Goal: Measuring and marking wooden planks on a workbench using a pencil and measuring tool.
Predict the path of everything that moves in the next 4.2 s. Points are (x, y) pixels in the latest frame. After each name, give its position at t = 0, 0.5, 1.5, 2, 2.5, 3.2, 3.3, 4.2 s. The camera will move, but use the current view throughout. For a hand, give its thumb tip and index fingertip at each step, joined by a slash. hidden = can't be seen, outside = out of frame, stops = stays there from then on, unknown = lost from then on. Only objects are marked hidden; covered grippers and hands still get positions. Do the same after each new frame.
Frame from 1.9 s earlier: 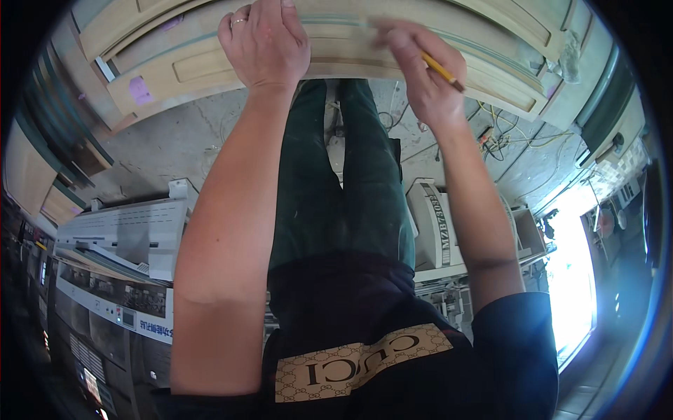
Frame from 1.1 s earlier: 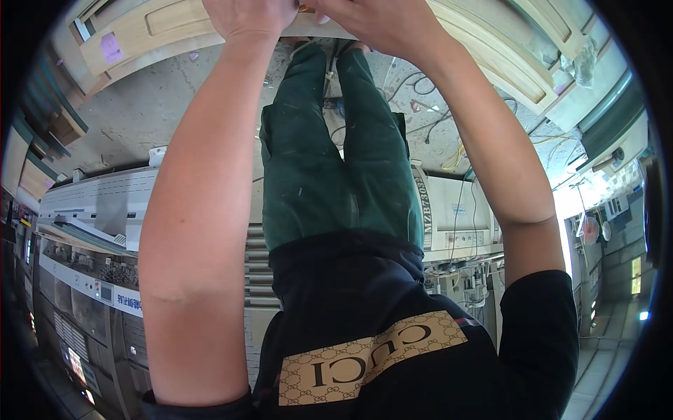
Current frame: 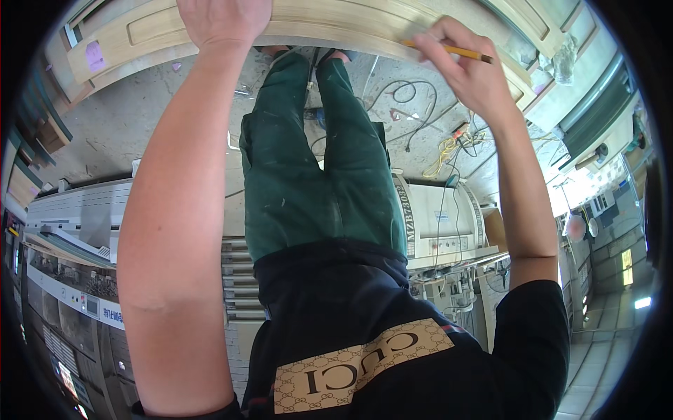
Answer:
yellow pencil: (450, 49) (345, 51) (394, 60) (429, 72) (414, 68) (473, 37) (465, 34) (462, 27)
right hand: (417, 42)/(427, 49) (309, 37)/(313, 29) (376, 43)/(371, 38) (412, 59)/(407, 55) (398, 49)/(398, 47) (469, 19)/(479, 12) (462, 20)/(469, 14) (452, 19)/(463, 16)

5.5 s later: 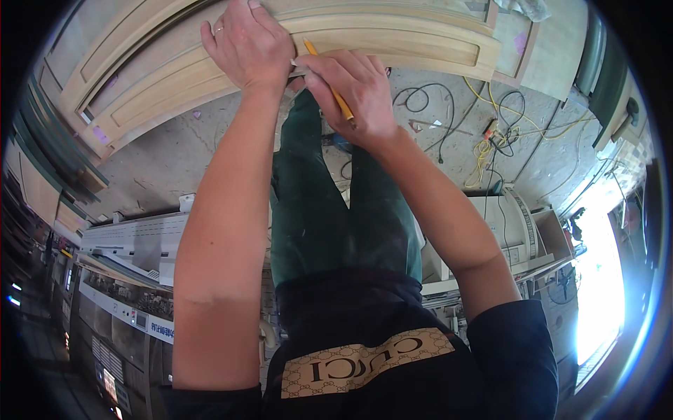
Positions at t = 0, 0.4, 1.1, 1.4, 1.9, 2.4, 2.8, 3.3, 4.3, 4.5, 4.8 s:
yellow pencil: (329, 81) (323, 75) (384, 77) (473, 83) (329, 25) (333, 24) (407, 32) (419, 37) (380, 18) stops
left hand: (256, 4)/(251, 4) (257, 5)/(252, 5) (261, 7)/(257, 12) (258, 5)/(258, 8) (253, 5)/(254, 4) (255, 6)/(257, 4) (258, 5)/(255, 5) (256, 7)/(254, 6) (253, 6)/(256, 7) (256, 4)/(254, 5) outside
right hand: (312, 81)/(305, 63) (310, 71)/(303, 59) (375, 61)/(367, 53) (449, 57)/(441, 50) (320, 33)/(328, 39) (319, 51)/(333, 38) (387, 34)/(388, 30) (397, 41)/(405, 42) (372, 2)/outside stops

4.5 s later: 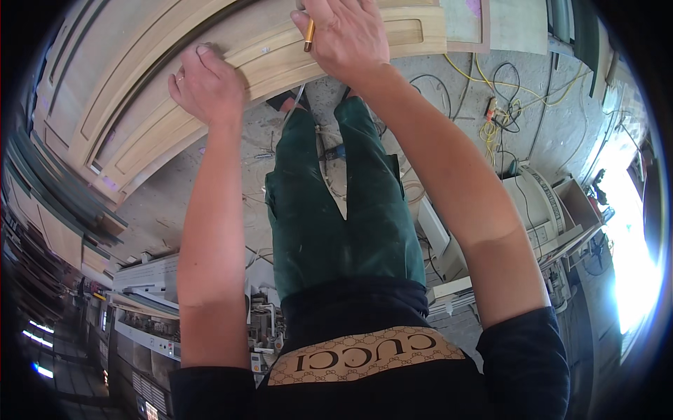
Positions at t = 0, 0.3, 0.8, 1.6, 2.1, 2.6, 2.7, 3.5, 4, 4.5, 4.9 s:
yellow pencil: (311, 27) (308, 29) (331, 20) (385, 70) (410, 63) (418, 59) (416, 57) (411, 66) (431, 48) (399, 29) (388, 31)
left hand: (206, 49)/(208, 49) (254, 21)/(250, 13) (263, 11)/(260, 11) (263, 12)/(262, 16) (266, 15)/(263, 20) (265, 13)/(262, 16) (266, 12)/(262, 16) (270, 16)/(269, 21) stops
right hand: (299, 15)/outside (297, 18)/outside (313, 8)/outside (374, 58)/(368, 45) (403, 50)/(398, 45) (404, 45)/(405, 41) (402, 42)/(406, 41) (400, 45)/(408, 49) (411, 30)/(426, 47) (366, 27)/(378, 40) (359, 30)/(374, 41)

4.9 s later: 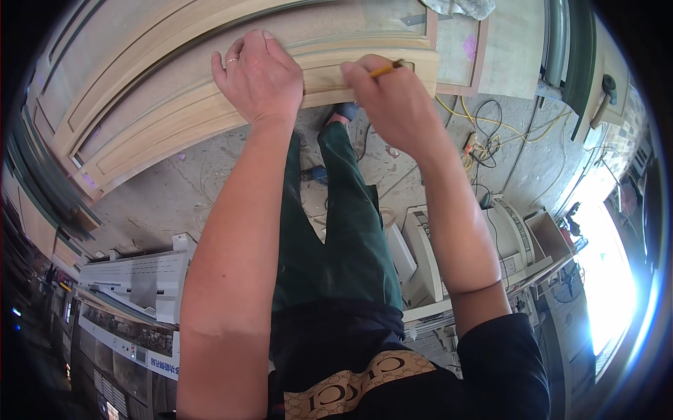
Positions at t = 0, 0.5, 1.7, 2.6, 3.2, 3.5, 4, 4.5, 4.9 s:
yellow pencil: (381, 71) (436, 77) (424, 203) (389, 272) (363, 278) (359, 280) (359, 285) (370, 288) (391, 405)
long grooved wooden panel with purple sticker: (280, 82) (280, 82) (280, 82) (280, 82) (184, 83) (179, 27) (187, 14) (174, 21) (174, 21)
left hand: (270, 40)/(268, 38) (271, 40)/(269, 40) (284, 38)/(279, 37) (153, 149)/(138, 112) (119, 153)/(107, 116) (98, 122)/(86, 82) (106, 102)/(95, 65) (136, 108)/(119, 76) (339, 399)/(373, 378)
right hand: (352, 69)/(365, 80) (411, 67)/(422, 85) (411, 194)/(411, 203) (382, 260)/(373, 262) (361, 268)/(352, 270) (358, 271)/(348, 272) (356, 275)/(346, 275) (370, 277)/(356, 271) (432, 393)/(405, 414)

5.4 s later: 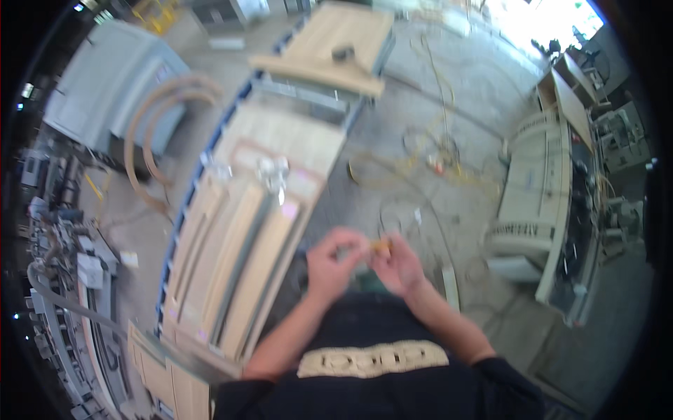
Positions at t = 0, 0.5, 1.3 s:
yellow pencil: (379, 246) (458, 224) (497, 188)
left hand: (362, 250)/(359, 242) (449, 213)/(449, 209) (499, 175)/(498, 180)
right hand: (395, 235)/(382, 242) (462, 228)/(454, 230) (499, 197)/(492, 194)

